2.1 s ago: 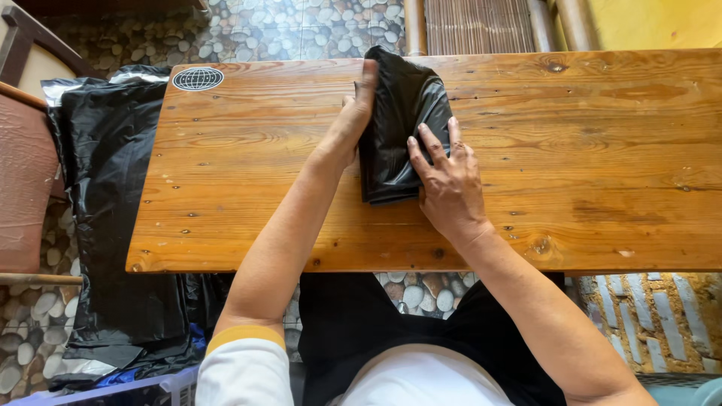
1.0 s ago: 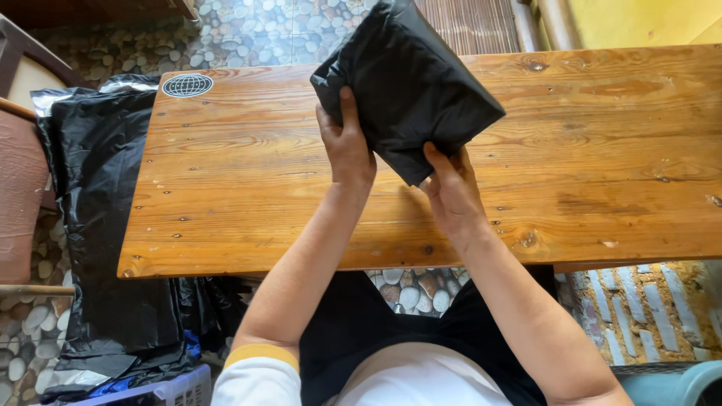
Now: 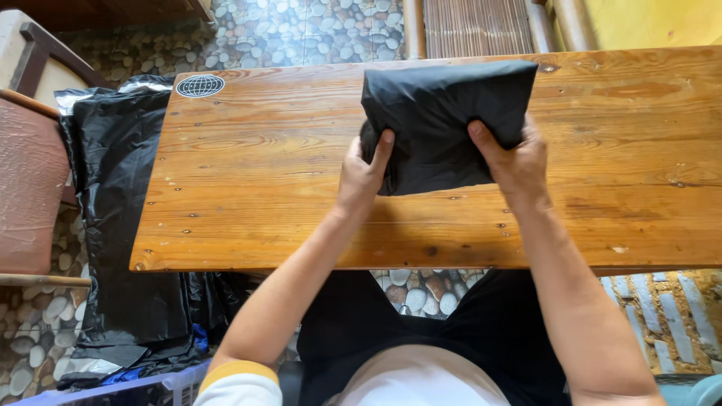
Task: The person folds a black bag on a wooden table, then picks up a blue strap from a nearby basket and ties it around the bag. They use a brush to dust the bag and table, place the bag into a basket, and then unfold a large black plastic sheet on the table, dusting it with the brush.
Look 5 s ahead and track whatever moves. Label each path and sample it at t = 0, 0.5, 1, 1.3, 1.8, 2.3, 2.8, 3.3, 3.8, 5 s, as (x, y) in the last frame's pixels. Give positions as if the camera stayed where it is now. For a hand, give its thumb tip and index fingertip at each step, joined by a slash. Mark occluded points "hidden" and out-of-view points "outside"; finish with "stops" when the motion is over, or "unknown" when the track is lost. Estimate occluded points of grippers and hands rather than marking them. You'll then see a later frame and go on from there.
folded black plastic cover: (444, 124) (469, 145) (469, 106) (457, 110) (491, 129) (478, 158) (471, 166) (477, 167) (494, 156) (510, 125)
left hand: (392, 132)/(383, 145) (481, 121)/(481, 75) (441, 84)/(426, 75) (414, 103)/(402, 91) (456, 137)/(419, 65) (461, 152)/(452, 133) (478, 164)/(453, 124) (476, 160)/(441, 129) (480, 154)/(460, 79) (433, 133)/(440, 106)
right hand: (461, 124)/(485, 128) (483, 142)/(510, 91) (481, 120)/(525, 86) (465, 130)/(507, 64) (487, 153)/(509, 70) (469, 172)/(505, 130) (462, 159)/(508, 133) (490, 163)/(537, 141) (491, 161)/(523, 128) (532, 138)/(554, 100)

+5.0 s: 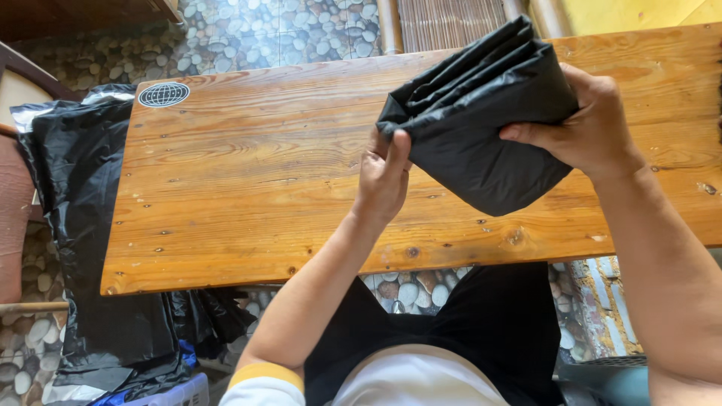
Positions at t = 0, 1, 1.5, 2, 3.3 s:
folded black plastic cover: (479, 122) (484, 127) (486, 159) (461, 165) (452, 151)
left hand: (401, 134)/(407, 105) (444, 155)/(443, 129) (457, 144)/(441, 123) (435, 130)/(418, 153) (415, 95)/(399, 116)
right hand: (502, 133)/(522, 93) (499, 128)/(511, 102) (478, 159)/(513, 117) (451, 119)/(479, 116) (426, 119)/(430, 91)

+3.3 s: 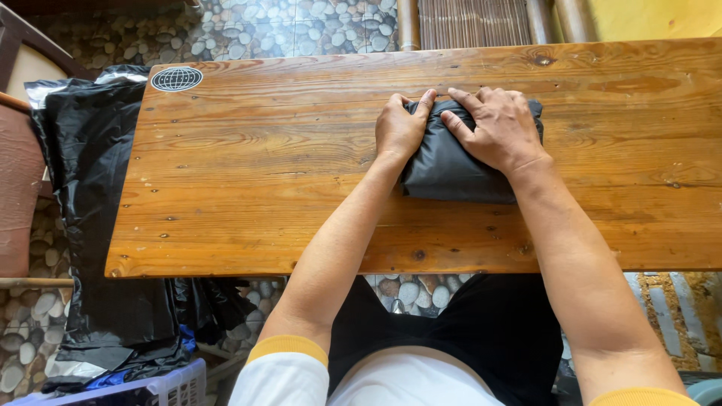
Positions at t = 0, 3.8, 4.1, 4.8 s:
folded black plastic cover: (468, 152) hidden (430, 142) (493, 166)
black pouch with blue zipper: hidden outside (15, 297) (322, 144)
left hand: (434, 93)/(415, 112) outside outside/(8, 277) (360, 114)/(369, 100)

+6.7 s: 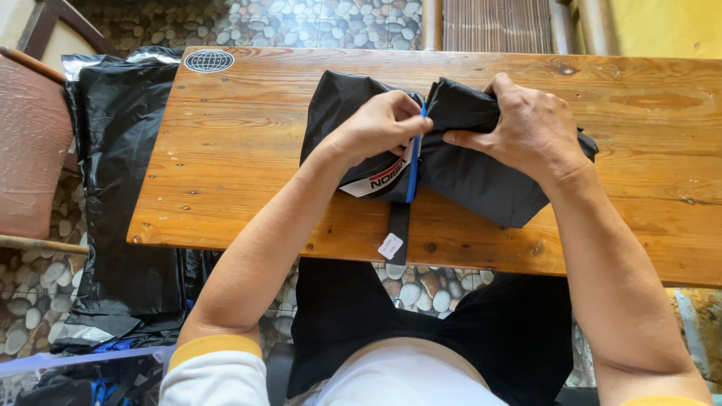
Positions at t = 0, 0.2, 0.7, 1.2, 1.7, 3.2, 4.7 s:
folded black plastic cover: (496, 156) (505, 147) (467, 168) (459, 176) (458, 177) (474, 167) (478, 182)
black pouch with blue zipper: (361, 138) (365, 125) (341, 127) (335, 143) (337, 150) (415, 61) (494, 98)
left hand: (429, 122)/(421, 120) (423, 108)/(420, 111) (397, 110)/(395, 101) (393, 129)/(390, 98) (368, 109)/(376, 112) (439, 140)/(412, 120) (459, 170)/(448, 129)
right hand: (447, 136)/(491, 102) (456, 128)/(502, 96) (426, 163)/(453, 117) (430, 151)/(439, 121) (433, 151)/(437, 125) (492, 104)/(503, 66) (515, 158)/(525, 127)

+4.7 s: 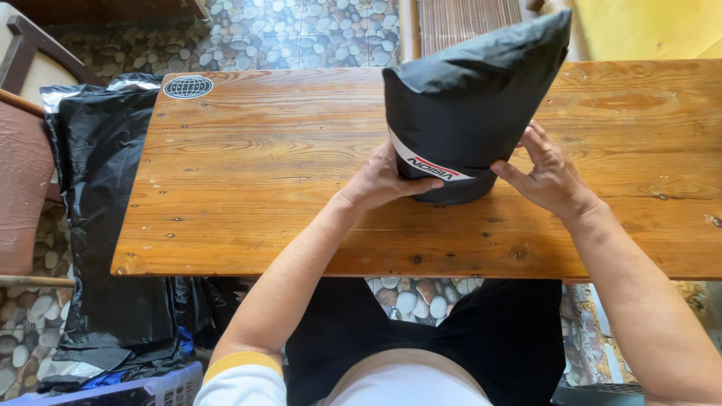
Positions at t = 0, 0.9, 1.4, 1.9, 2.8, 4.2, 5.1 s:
folded black plastic cover: (457, 192) hidden hidden hidden (477, 114) (474, 131) (453, 137)
black pouch with blue zipper: (465, 111) (472, 133) (470, 135) (467, 139) (392, 98) (460, 177) (443, 174)
left hand: (436, 182)/(423, 143) (442, 175)/(419, 87) (444, 167)/(424, 133) (442, 184)/(421, 155) (416, 141)/(401, 123) (448, 154)/(457, 130) (439, 153)/(416, 148)
right hand: (491, 166)/(498, 136) (479, 182)/(480, 157) (472, 181)/(479, 153) (476, 181)/(480, 162) (461, 118)/(477, 117) (473, 144)/(475, 117) (466, 155)/(465, 133)

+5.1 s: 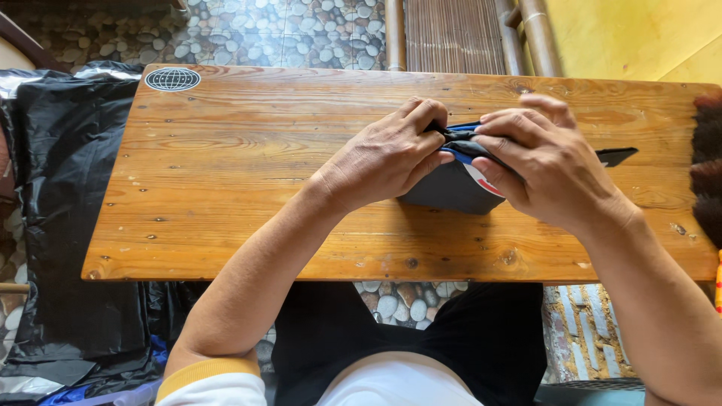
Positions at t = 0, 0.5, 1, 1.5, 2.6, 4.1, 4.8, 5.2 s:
black pouch with blue zipper: (453, 178) (463, 177) (463, 172) (462, 170) (467, 168) (453, 172) (450, 173) (446, 173)
left hand: (453, 157)/(427, 152) (455, 153)/(429, 151) (461, 153)/(448, 124) (453, 143)/(436, 142) (451, 140)/(440, 143) (436, 134)/(425, 138) (431, 140)/(429, 130) (420, 136)/(422, 115)
right hand: (476, 160)/(475, 139) (485, 152)/(479, 144) (481, 151)/(471, 152) (477, 142)/(466, 147) (487, 163)/(494, 168) (482, 146)/(471, 138) (449, 154)/(453, 147) (452, 150)/(450, 119)

